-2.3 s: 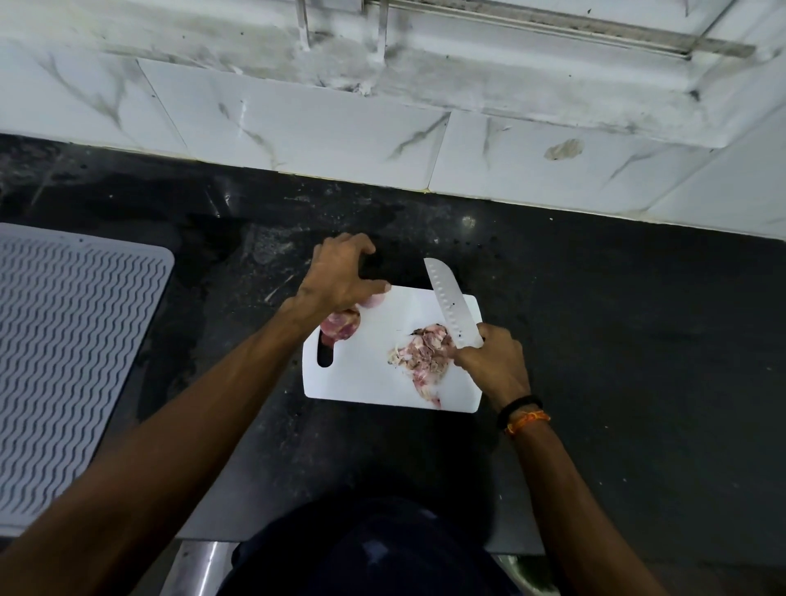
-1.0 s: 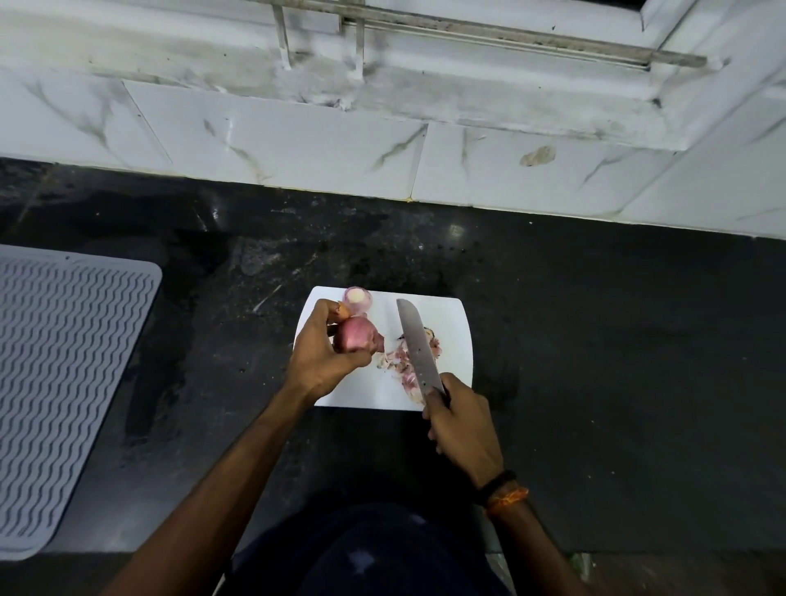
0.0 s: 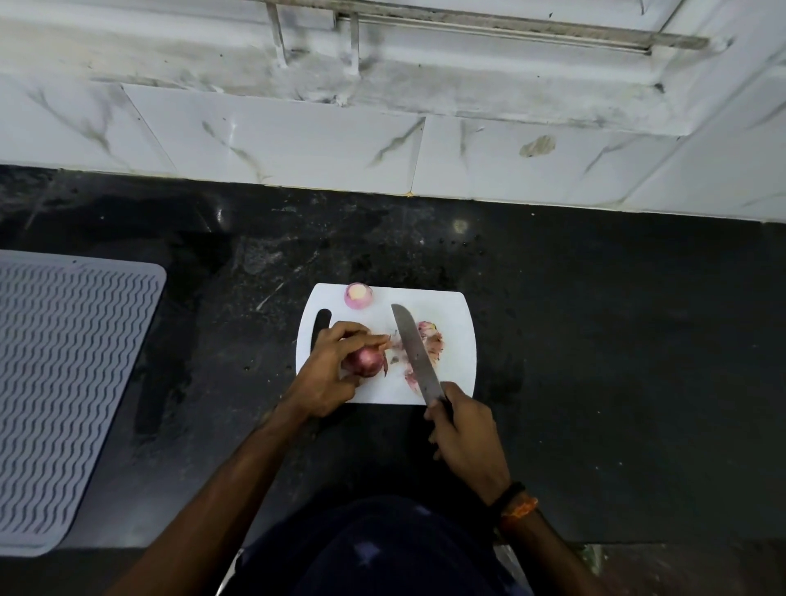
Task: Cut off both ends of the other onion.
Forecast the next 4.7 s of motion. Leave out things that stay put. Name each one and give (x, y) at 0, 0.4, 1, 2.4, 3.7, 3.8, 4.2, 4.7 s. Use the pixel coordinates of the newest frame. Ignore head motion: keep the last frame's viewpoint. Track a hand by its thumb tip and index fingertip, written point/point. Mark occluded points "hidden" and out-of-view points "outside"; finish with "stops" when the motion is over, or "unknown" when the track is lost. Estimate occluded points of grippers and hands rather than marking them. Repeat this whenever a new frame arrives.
kitchen knife with black handle: (418, 358) (403, 339) (408, 354) (402, 341) (399, 335) (400, 343) stops
larger red onion: (365, 359) (369, 359) (370, 362) (379, 352) stops
left hand: (353, 382)/(384, 339) (368, 380)/(365, 324) (379, 385)/(375, 345) (388, 369)/(386, 335) (387, 357)/(387, 330) stops
right hand: (432, 398)/(429, 408) (412, 383)/(407, 386) (412, 392)/(412, 387) (404, 380)/(409, 376) (399, 377)/(409, 359) (400, 387)/(409, 373) (402, 391)/(410, 374) (402, 395)/(411, 366)

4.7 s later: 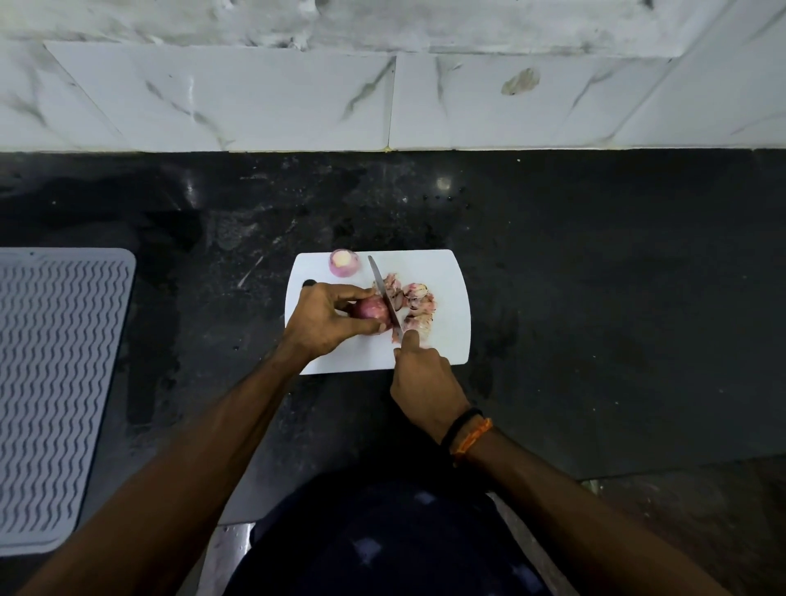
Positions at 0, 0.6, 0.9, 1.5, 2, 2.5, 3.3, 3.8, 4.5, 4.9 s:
kitchen knife with black handle: (388, 305) (388, 306) (394, 316) (404, 338) (402, 334) (405, 335) (410, 332) (412, 321) (392, 304) (389, 300)
larger red onion: (371, 312) (371, 310) (372, 315) (372, 317) (369, 325) (371, 324) (339, 302) (350, 313) (363, 312) (368, 317)
left hand: (382, 326)/(373, 295) (384, 324)/(371, 294) (384, 329)/(370, 294) (387, 332)/(371, 297) (384, 347)/(373, 315) (385, 343)/(373, 311) (337, 306)/(325, 285) (364, 334)/(347, 296) (369, 337)/(360, 292) (381, 336)/(366, 295)
right hand: (398, 358)/(404, 329) (401, 361)/(405, 334) (407, 376)/(410, 349) (419, 385)/(424, 351) (427, 395)/(425, 380) (424, 397)/(425, 381) (424, 376)/(431, 369) (422, 369)/(427, 365) (398, 344)/(401, 338) (395, 339)/(401, 329)

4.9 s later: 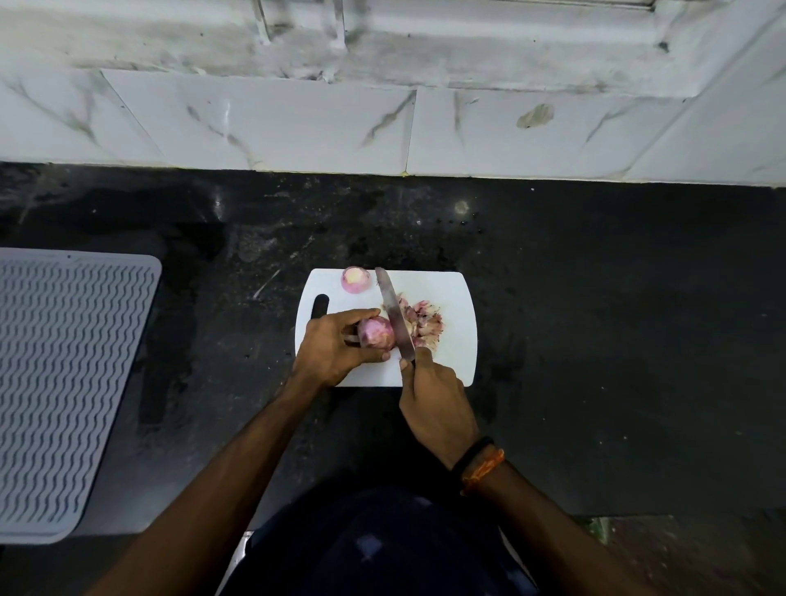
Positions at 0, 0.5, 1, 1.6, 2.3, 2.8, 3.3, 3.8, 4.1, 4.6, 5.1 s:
left hand: (387, 353)/(376, 313) (388, 350)/(380, 318) (388, 352)/(379, 317) (387, 357)/(376, 317) (391, 349)/(389, 325) (384, 345)/(377, 324) (382, 340)/(365, 304) (376, 350)/(369, 314) (379, 354)/(371, 318) (378, 368)/(368, 336) (387, 355)/(381, 317)
right hand: (400, 357)/(407, 348) (398, 362)/(405, 338) (403, 381)/(411, 352) (402, 373)/(407, 351) (404, 366)/(410, 346) (403, 380)/(411, 348) (400, 371)/(409, 349) (398, 377)/(409, 349) (394, 376)/(400, 348) (397, 376)/(402, 352) (405, 368)/(408, 356)

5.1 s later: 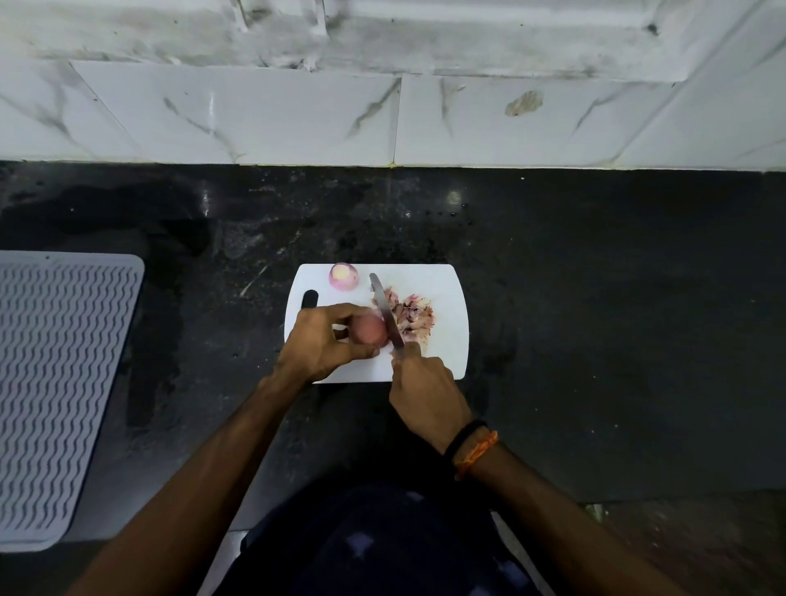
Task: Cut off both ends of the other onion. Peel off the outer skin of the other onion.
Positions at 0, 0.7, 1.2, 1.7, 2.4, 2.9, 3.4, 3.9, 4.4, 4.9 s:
kitchen knife with black handle: (389, 318) (390, 320) (390, 321) (390, 332) (414, 320) (433, 327) (421, 303) (392, 278) (383, 281) (397, 272)
larger red onion: (368, 328) (368, 327) (369, 326) (366, 327) (345, 312) (349, 306) (356, 304) (369, 309) (370, 313) (374, 314)
left hand: (377, 351)/(370, 312) (380, 347)/(369, 310) (381, 347)/(369, 309) (381, 347)/(362, 312) (353, 320)/(336, 306) (338, 303)/(350, 298) (342, 304)/(352, 297) (366, 318)/(371, 287) (374, 342)/(370, 287) (382, 346)/(371, 289)
right hand: (395, 363)/(398, 351) (395, 372)/(402, 343) (398, 369)/(402, 346) (403, 389)/(404, 371) (419, 367)/(426, 374) (444, 376)/(448, 387) (437, 347)/(433, 369) (411, 317)/(412, 327) (403, 321)/(408, 326) (414, 315)/(422, 331)

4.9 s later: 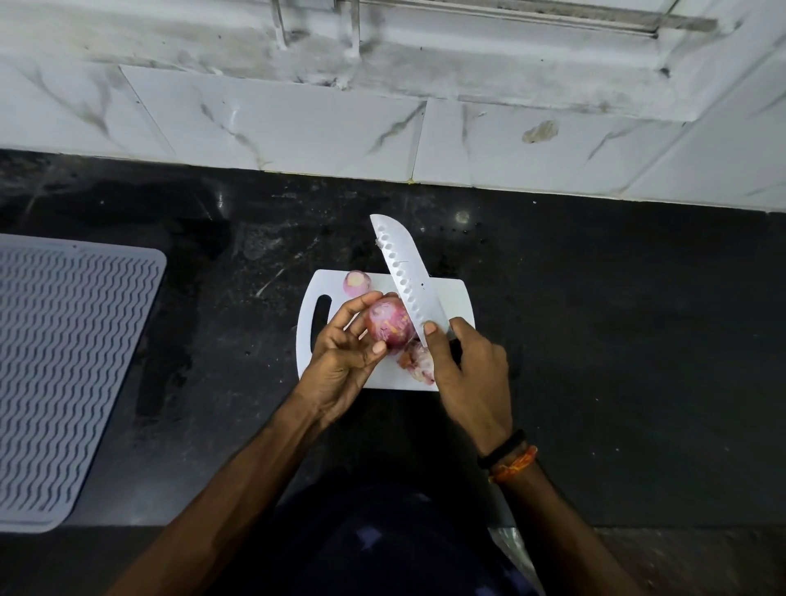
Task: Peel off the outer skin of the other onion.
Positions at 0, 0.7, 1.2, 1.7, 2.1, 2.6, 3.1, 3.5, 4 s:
kitchen knife with black handle: (414, 281) (401, 281) (407, 273) (408, 269) (408, 270) (416, 270) (423, 284) (422, 276) (388, 286)
larger red onion: (389, 321) (388, 319) (392, 316) (398, 322) (384, 312) (380, 307) (374, 311) (379, 315) (381, 319)
left hand: (395, 351)/(387, 296) (395, 340)/(382, 301) (400, 331)/(391, 297) (390, 321)/(399, 311) (375, 304)/(392, 308) (367, 307)/(376, 303) (366, 311)/(370, 301) (375, 323)/(373, 298) (384, 336)/(380, 298)
right hand: (428, 324)/(434, 340) (410, 319)/(441, 344) (420, 313)/(445, 342) (422, 301)/(440, 337) (423, 309)/(422, 332) (425, 303)/(451, 325) (434, 333)/(440, 333) (421, 324)/(432, 321) (416, 310)/(421, 334)

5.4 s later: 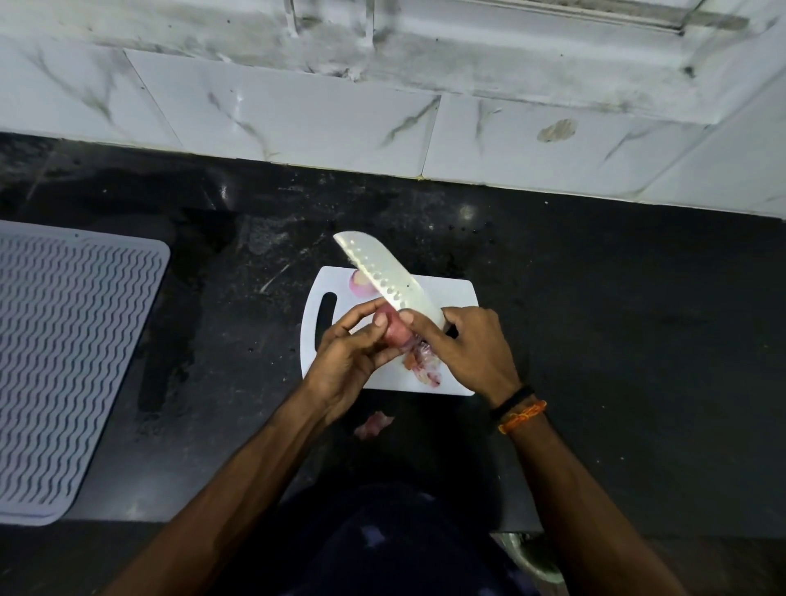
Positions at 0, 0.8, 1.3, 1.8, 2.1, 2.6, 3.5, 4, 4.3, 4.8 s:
kitchen knife with black handle: (397, 285) (399, 280) (385, 295) (431, 268) (419, 265) (432, 263) (402, 278) (398, 279) (402, 275) (385, 299)
larger red onion: (394, 324) (390, 311) (383, 315) (387, 307) (391, 312) (391, 313) (389, 315) (391, 318) (395, 320) (383, 322)
left hand: (386, 321)/(393, 307) (377, 305)/(387, 302) (373, 303)/(385, 307) (384, 318)/(381, 298) (391, 328)/(382, 295) (394, 331)/(383, 293) (400, 335)/(386, 295) (403, 338)/(388, 297) (402, 329)/(394, 299) (374, 312)/(383, 296)
right hand: (410, 317)/(435, 347) (417, 306)/(438, 341) (406, 319)/(423, 348) (434, 315)/(450, 315) (426, 318)/(439, 316) (431, 322)/(440, 313) (427, 306)/(440, 335) (419, 304)/(443, 335) (412, 303)/(436, 331) (400, 325)/(413, 350)

